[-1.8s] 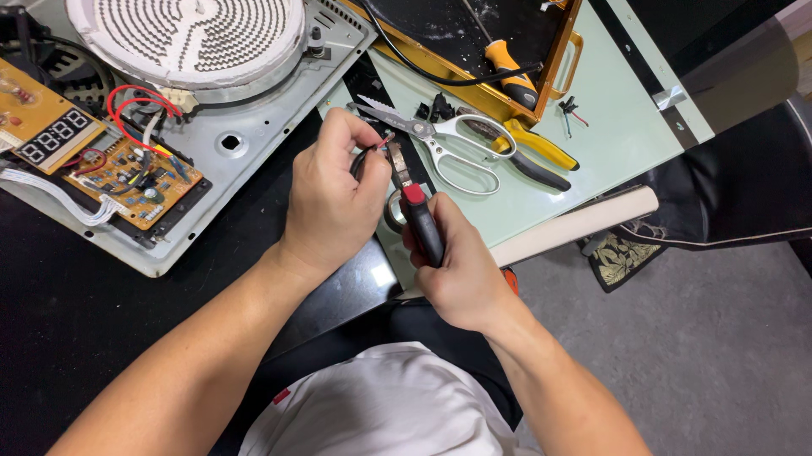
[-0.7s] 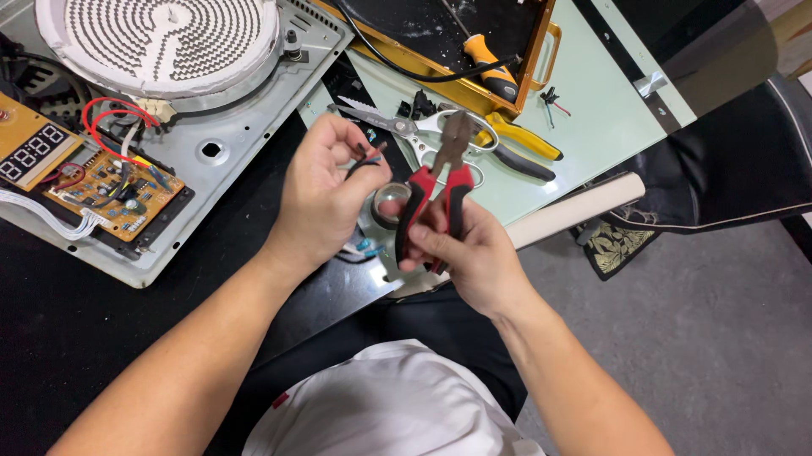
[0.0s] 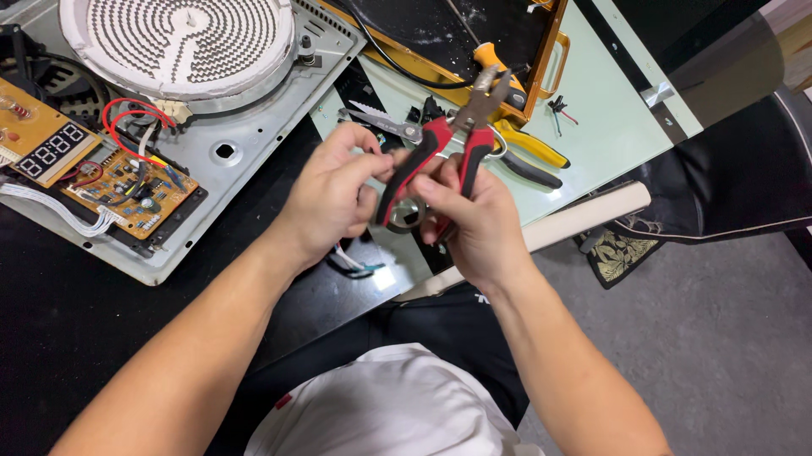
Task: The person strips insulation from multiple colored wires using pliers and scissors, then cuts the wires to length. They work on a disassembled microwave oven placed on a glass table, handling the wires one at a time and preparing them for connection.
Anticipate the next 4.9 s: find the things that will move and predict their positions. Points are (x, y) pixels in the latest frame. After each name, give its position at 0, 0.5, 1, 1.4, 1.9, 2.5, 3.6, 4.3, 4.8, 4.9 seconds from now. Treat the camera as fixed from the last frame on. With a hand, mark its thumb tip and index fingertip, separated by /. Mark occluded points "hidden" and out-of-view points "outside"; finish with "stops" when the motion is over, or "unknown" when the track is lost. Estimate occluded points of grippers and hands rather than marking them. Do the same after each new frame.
red and black cutting pliers: (454, 146) (428, 212) (417, 216) (419, 213) (417, 211) (413, 211) (407, 116) (417, 143) stops
short black cable with colored wires: (367, 186) (358, 158) (356, 167) (357, 170) (358, 170) (358, 168) (338, 166) (373, 153) (362, 155) (365, 151)
left hand: (378, 161)/(376, 158) (373, 163)/(368, 147) (383, 171)/(373, 152) (386, 175)/(379, 157) (384, 172)/(377, 157) (387, 167)/(375, 157) (348, 138)/(353, 127) (376, 162)/(373, 130) (373, 163)/(382, 138) (369, 163)/(382, 137)
right hand: (426, 183)/(459, 194) (441, 280)/(416, 236) (443, 279)/(415, 242) (449, 275)/(416, 234) (441, 279)/(414, 236) (437, 282)/(402, 235) (424, 169)/(436, 138) (404, 158)/(406, 134) (509, 151)/(513, 127) (519, 162)/(520, 136)

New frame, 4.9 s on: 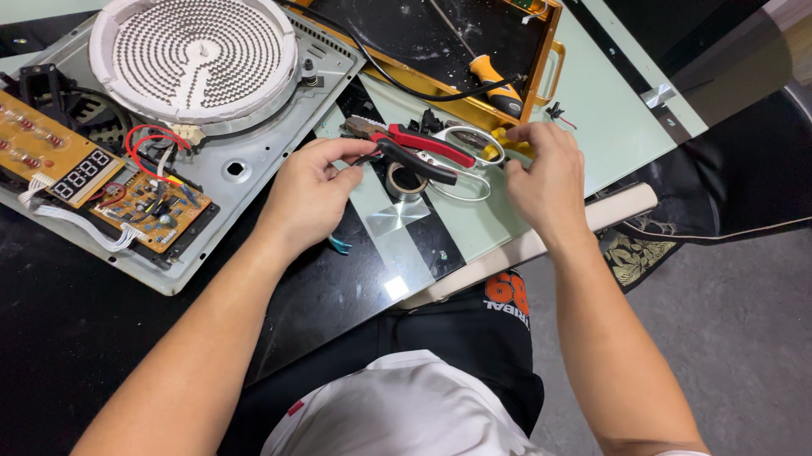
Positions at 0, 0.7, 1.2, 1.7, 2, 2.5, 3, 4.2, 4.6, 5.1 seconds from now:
silver kitchen scissors: (430, 146) (474, 158) (463, 263) (452, 264) (451, 266) (454, 266) (450, 267) (450, 274) (446, 277) (454, 286)
short black cable with colored wires: (358, 162) (340, 161) (351, 175) (352, 183) (356, 191) (360, 199) (358, 200) (363, 210) (362, 212) (371, 225)
left hand: (362, 173)/(374, 148) (363, 155)/(374, 140) (371, 185)/(375, 169) (371, 193)/(373, 179) (375, 202)/(378, 187) (377, 212)/(381, 178) (377, 211)/(380, 175) (381, 223)/(389, 190) (382, 228)/(390, 184) (390, 244)/(402, 205)
right hand: (509, 166)/(509, 141) (524, 191)/(523, 136) (501, 302)/(472, 253) (478, 288)/(456, 256) (480, 291)/(457, 258) (483, 297)/(457, 260) (482, 297)/(458, 261) (483, 307)/(460, 271) (483, 305)/(460, 272) (482, 311)/(484, 283)

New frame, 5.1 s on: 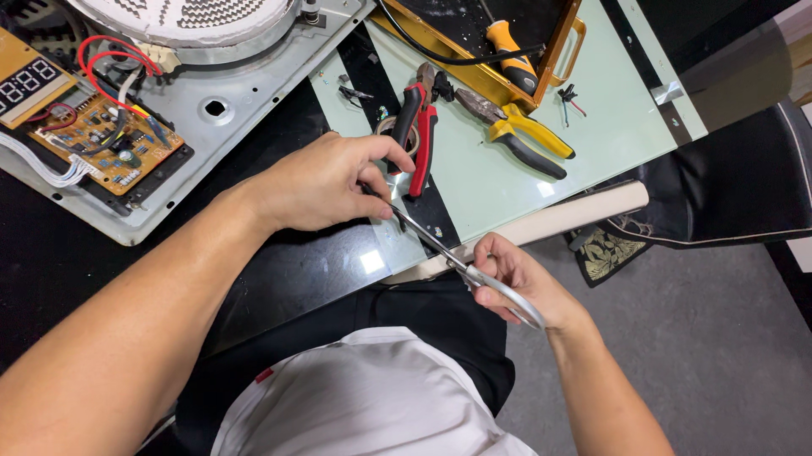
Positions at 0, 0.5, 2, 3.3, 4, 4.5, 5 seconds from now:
silver kitchen scissors: (463, 269) (464, 268) (458, 285) (471, 287) (464, 282) (458, 282) (457, 283)
left hand: (391, 215)/(407, 174) (388, 227)/(402, 172) (386, 229)/(416, 198) (389, 229)/(398, 211) stops
right hand: (478, 296)/(481, 267) (476, 295)/(497, 277) (470, 320)/(481, 296) (486, 313)/(474, 292) (475, 312)/(467, 290) (455, 315)/(459, 288) (451, 320)/(461, 288)

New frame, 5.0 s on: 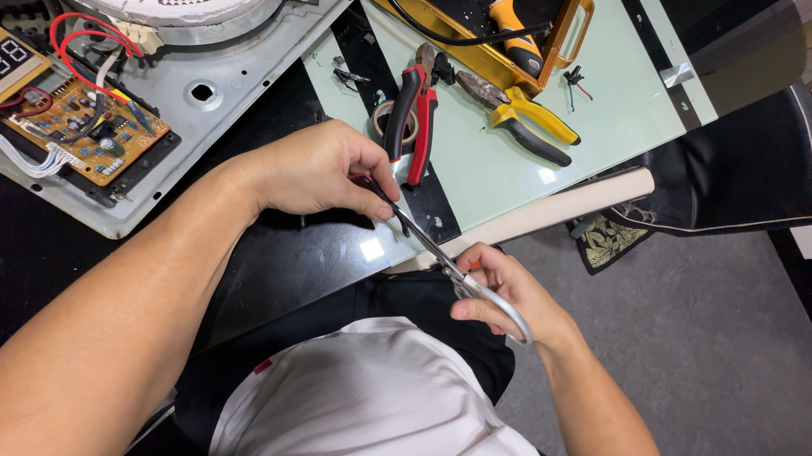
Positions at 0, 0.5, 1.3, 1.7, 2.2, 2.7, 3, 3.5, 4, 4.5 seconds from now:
silver kitchen scissors: (458, 275) (497, 178) (465, 148) stops
short black cable with colored wires: (372, 186) (363, 152) (359, 146) (360, 152) (356, 150) (350, 131) (345, 132) (341, 131) (338, 128) (344, 126)
left hand: (387, 220)/(394, 202) (370, 177)/(371, 158) (397, 177)/(386, 150) (392, 179)/(393, 163) (378, 184)/(389, 159) (380, 158)/(382, 139) (379, 157)/(381, 139) (375, 158)/(382, 142) (379, 149)/(381, 126) (383, 148)/(387, 121)
right hand: (452, 312)/(463, 279) (476, 208)/(513, 183) (410, 173)/(404, 163) (406, 174)/(397, 168) (409, 162)/(398, 170) (408, 143)/(399, 147) (406, 154)/(397, 150) (404, 150)/(395, 154) (419, 140)/(402, 140) (410, 152)/(406, 151)

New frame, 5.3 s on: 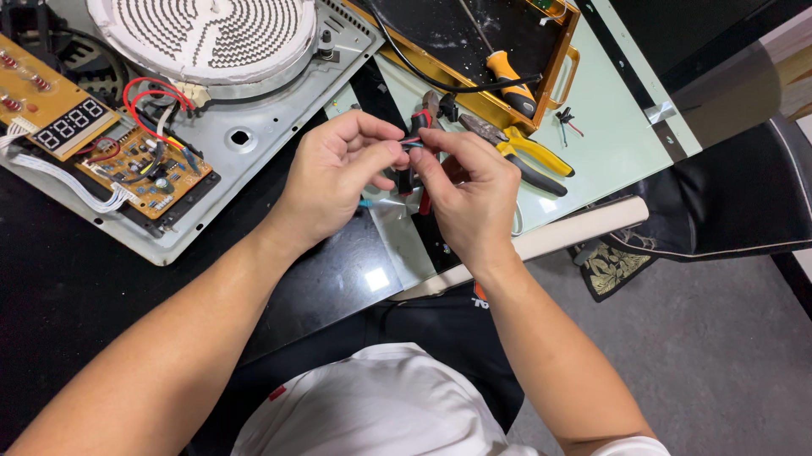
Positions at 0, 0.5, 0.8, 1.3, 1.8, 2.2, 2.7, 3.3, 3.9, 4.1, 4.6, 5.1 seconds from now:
silver kitchen scissors: (469, 182) (469, 182) (469, 182) (469, 182) (469, 182) (469, 182) (469, 182) (478, 169) (481, 189) (494, 196) (441, 209) (447, 207)
short black cable with colored wires: (396, 148) (408, 172) (407, 182) (385, 176) (383, 172) (399, 140) (390, 148) (359, 153) (373, 134) (376, 137) (384, 158) (377, 155)
left hand: (393, 149)/(398, 139) (406, 174)/(421, 142) (406, 174)/(408, 152) (390, 138)/(384, 135) (385, 133)/(386, 124) (392, 148)/(381, 114) (386, 145)/(396, 135) (368, 113)/(367, 133) (383, 149)/(354, 97) (391, 154)/(361, 100) (405, 172)/(377, 100) (410, 163)/(387, 148)
right hand: (416, 153)/(422, 131) (416, 163)/(425, 148) (421, 173)/(440, 162) (401, 173)/(422, 166) (398, 162)/(410, 148) (398, 158)/(413, 153) (433, 166)/(428, 148) (460, 183)/(471, 171) (487, 221)/(503, 174) (479, 244)/(486, 195) (423, 238)/(429, 211) (435, 225)/(432, 213)

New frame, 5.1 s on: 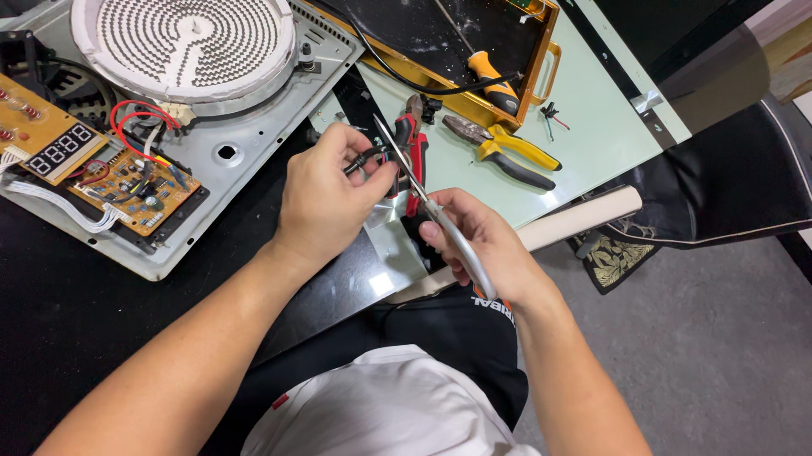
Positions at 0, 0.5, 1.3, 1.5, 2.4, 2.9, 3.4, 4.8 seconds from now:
silver kitchen scissors: (429, 206) (425, 209) (427, 220) (425, 214) (472, 155) stops
short black cable with colored wires: (360, 160) (371, 172) (371, 181) (368, 179) (348, 179) (354, 182) (386, 165) (364, 171)
left hand: (393, 166)/(369, 153) (404, 182)/(373, 153) (396, 197)/(329, 94) (391, 197)/(328, 95) (369, 147)/(376, 141) (378, 162)/(391, 156) (384, 177)/(387, 150) (395, 173)/(383, 144)
right hand: (421, 225)/(420, 213) (422, 232)/(418, 219) (415, 257)/(421, 242) (414, 251)/(413, 237) (468, 185)/(487, 158) (414, 166)/(417, 139) (411, 145)/(403, 144) (415, 142)/(414, 121)

